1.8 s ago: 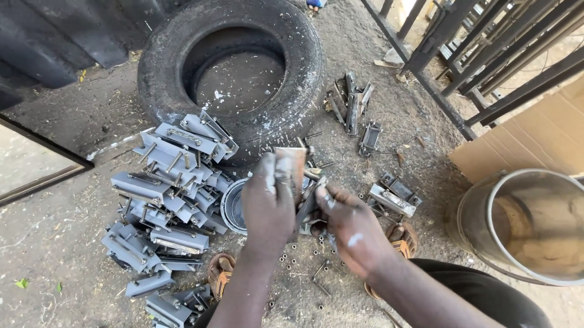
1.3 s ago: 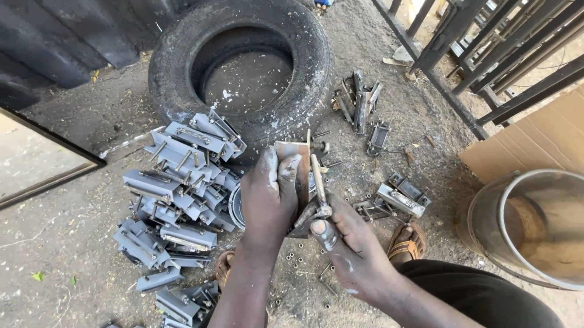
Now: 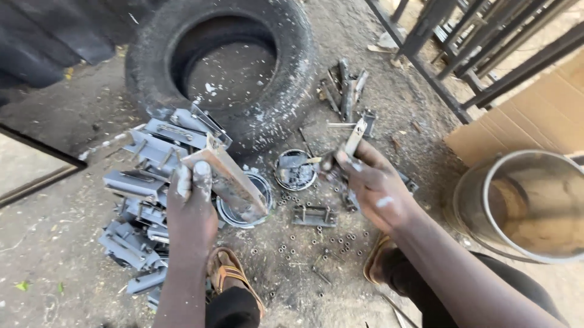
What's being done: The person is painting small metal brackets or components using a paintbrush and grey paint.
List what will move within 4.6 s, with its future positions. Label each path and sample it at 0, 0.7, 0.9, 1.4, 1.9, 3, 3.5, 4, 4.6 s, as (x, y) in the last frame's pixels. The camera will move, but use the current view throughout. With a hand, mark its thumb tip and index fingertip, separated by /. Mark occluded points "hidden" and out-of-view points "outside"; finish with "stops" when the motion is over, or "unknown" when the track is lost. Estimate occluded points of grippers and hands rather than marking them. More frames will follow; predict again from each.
steel angle bracket with holes: (228, 180) (252, 205) (232, 204) (206, 207) (185, 201) (114, 201) (133, 185) (141, 190) (137, 186)
flat metal strip with two bolts: (352, 141) (326, 178) (319, 188) hidden hidden hidden hidden hidden hidden
paintbrush with green-tipped wooden handle: (299, 161) (299, 161) (299, 161) (299, 161) (301, 151) hidden (267, 183) (249, 191) (258, 194)
left hand: (205, 171)/(216, 172) (232, 180)/(240, 177) (206, 162)/(222, 162) (204, 157)/(215, 156) (174, 198)/(184, 183) (89, 201)/(108, 192) (113, 193)/(131, 180) (122, 191)/(136, 178) (129, 182)/(135, 164)
right hand: (342, 164)/(335, 164) (339, 213)/(342, 209) (324, 243)/(327, 247) (304, 181)/(306, 180) (312, 150)/(312, 143) (250, 197)/(254, 198) (266, 184)/(269, 183) (238, 199)/(244, 195) (258, 188)/(265, 188)

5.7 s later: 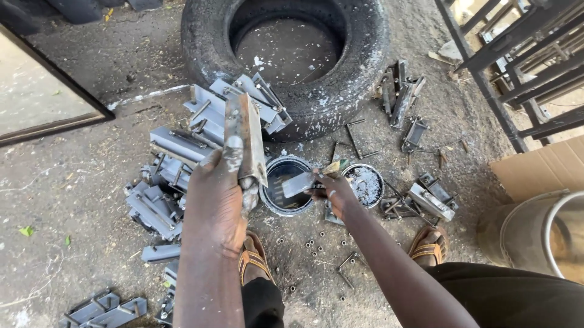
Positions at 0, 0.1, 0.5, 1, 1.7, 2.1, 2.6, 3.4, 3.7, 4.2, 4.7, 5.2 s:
steel angle bracket with holes: (245, 141) (234, 138) (265, 129) (305, 135) (324, 142) (366, 157) (378, 162) (369, 162) (366, 145) (345, 151) (363, 147) (362, 161)
paintbrush with green-tipped wooden handle: (313, 178) (314, 175) (323, 158) (368, 149) (434, 152) (482, 105) (510, 113) (494, 153) (454, 194) (436, 230) (445, 177) (545, 111)
left hand: (250, 139)/(254, 143) (252, 143)/(250, 139) (251, 149)/(271, 169) (309, 158)/(302, 151) (308, 168)/(318, 190) (340, 176)/(342, 163) (355, 176)/(361, 166) (345, 178)/(348, 173) (347, 173)/(349, 164) (322, 175)/(326, 174) (344, 176)/(344, 170) (349, 197)/(328, 176)
right hand: (317, 172)/(316, 177) (317, 171)/(317, 176) (328, 155)/(327, 161) (379, 148)/(367, 153) (437, 162)/(429, 151) (469, 126)/(468, 102) (491, 131)/(487, 109) (483, 163)/(470, 144) (438, 199)/(439, 182) (420, 234)/(415, 215) (447, 183)/(424, 165) (520, 119)/(515, 103)

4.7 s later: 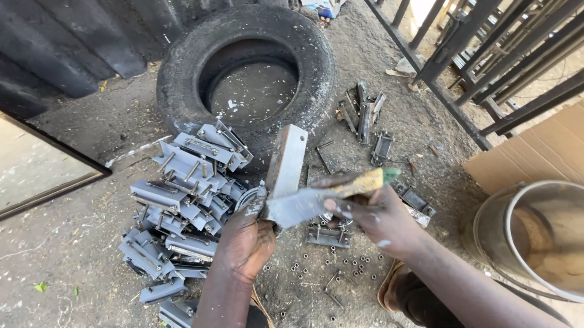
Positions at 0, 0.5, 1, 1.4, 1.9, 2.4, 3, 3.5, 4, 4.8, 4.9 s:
steel angle bracket with holes: (286, 173) (292, 185) (303, 182) (302, 192) (306, 186) (302, 182) (305, 172) (305, 171) (313, 173) (290, 161) (277, 161)
paintbrush with green-tipped wooden handle: (333, 192) (404, 128) (368, 135) (363, 143) (362, 153) (335, 198) (353, 167) (356, 176) (367, 144) (338, 199) (329, 229)
left hand: (270, 201)/(274, 195) (279, 218)/(268, 201) (284, 223)/(270, 207) (279, 224)/(267, 203) (283, 218)/(265, 199) (284, 220)/(282, 200) (288, 222)/(271, 200) (284, 218)/(263, 201) (287, 219)/(268, 202) (261, 210)/(269, 193) (249, 212)/(254, 201)
right hand: (330, 198)/(320, 184) (385, 137)/(384, 124) (361, 154)/(356, 138) (357, 159)/(353, 145) (357, 163)/(350, 150) (331, 199)/(323, 189) (343, 184)/(336, 175) (351, 181)/(345, 176) (360, 151)/(357, 145) (338, 200)/(326, 185) (325, 230)/(312, 219)

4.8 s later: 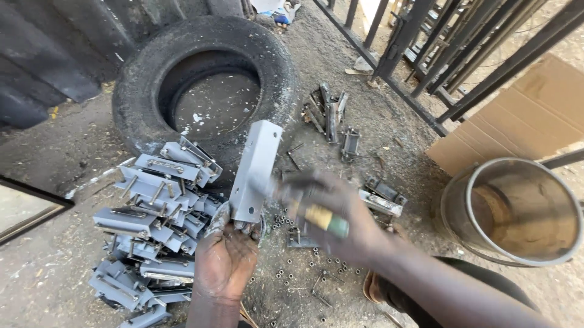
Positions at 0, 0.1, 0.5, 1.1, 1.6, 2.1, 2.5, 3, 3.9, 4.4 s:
steel angle bracket with holes: (255, 171) (243, 173) (252, 170) (276, 178) (279, 181) (243, 219) (247, 237) (248, 222) (129, 194) (111, 212)
paintbrush with green-tipped wooden handle: (299, 205) (292, 237) (327, 173) (332, 195) (341, 147) (326, 163) (325, 163) (321, 157) (243, 214) (233, 219)
left hand: (231, 225)/(237, 206) (219, 228)/(223, 216) (225, 227)/(228, 217) (243, 216)/(245, 208) (249, 217)/(258, 207) (218, 243)/(217, 219) (231, 250)/(235, 247) (202, 242)/(207, 256) (129, 237)/(135, 227) (115, 236)/(125, 227)
right hand: (300, 206)/(286, 192) (288, 239)/(274, 229) (323, 193)/(301, 166) (318, 190)/(305, 177) (343, 165)/(325, 153) (326, 176)/(323, 154) (324, 175)/(318, 157) (320, 164)/(314, 149) (245, 218)/(252, 214) (235, 224)/(240, 223)

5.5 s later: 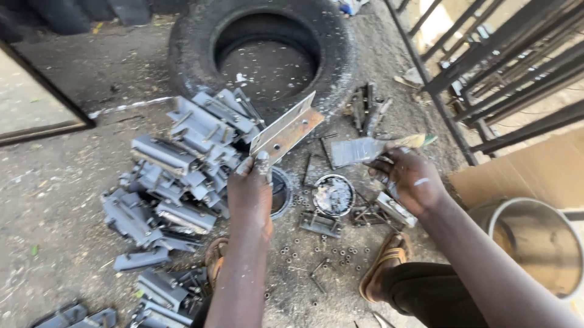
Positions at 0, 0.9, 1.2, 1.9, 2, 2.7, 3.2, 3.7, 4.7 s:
steel angle bracket with holes: (286, 130) (349, 153) (331, 148) (341, 156) (336, 155) (343, 151) (347, 154) (343, 159) (348, 157)
paintbrush with green-tipped wooden handle: (381, 148) (421, 129) (367, 158) (403, 136) (422, 128) (427, 131) (423, 134) (385, 152) (420, 132)
left hand: (261, 162)/(273, 172) (321, 166)/(325, 165) (304, 175)/(317, 167) (308, 177)/(311, 173) (306, 178)/(297, 167) (314, 168)/(316, 166) (311, 173)/(311, 171) (316, 180)/(316, 182) (319, 171)/(325, 176)
right hand: (389, 157)/(383, 150) (411, 136)/(409, 137) (373, 175)/(366, 147) (404, 142)/(394, 135) (421, 134)/(412, 133) (432, 132)/(437, 133) (424, 146)/(416, 142) (393, 153)/(386, 155) (424, 138)/(420, 133)

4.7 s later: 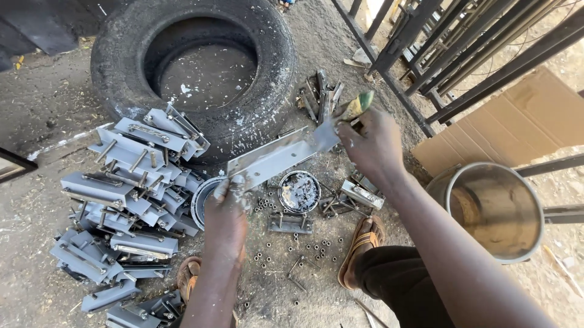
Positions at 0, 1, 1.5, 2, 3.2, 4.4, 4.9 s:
steel angle bracket with holes: (270, 159) (114, 169) (108, 172) (127, 159) (270, 182) (239, 175) (264, 186)
paintbrush with green-tipped wooden handle: (339, 120) (220, 197) (217, 197) (226, 199) (310, 136) (266, 162) (263, 145)
left hand: (239, 181)/(252, 182) (99, 206)/(123, 196) (93, 205)/(120, 192) (104, 194)/(130, 182) (252, 203)/(252, 203) (219, 182)/(222, 184) (236, 188)/(237, 187)
right hand: (343, 126)/(341, 121) (223, 199)/(221, 193) (212, 201)/(226, 203) (229, 206)/(232, 204) (311, 150)/(315, 127) (267, 179)/(270, 160) (253, 156)/(257, 137)

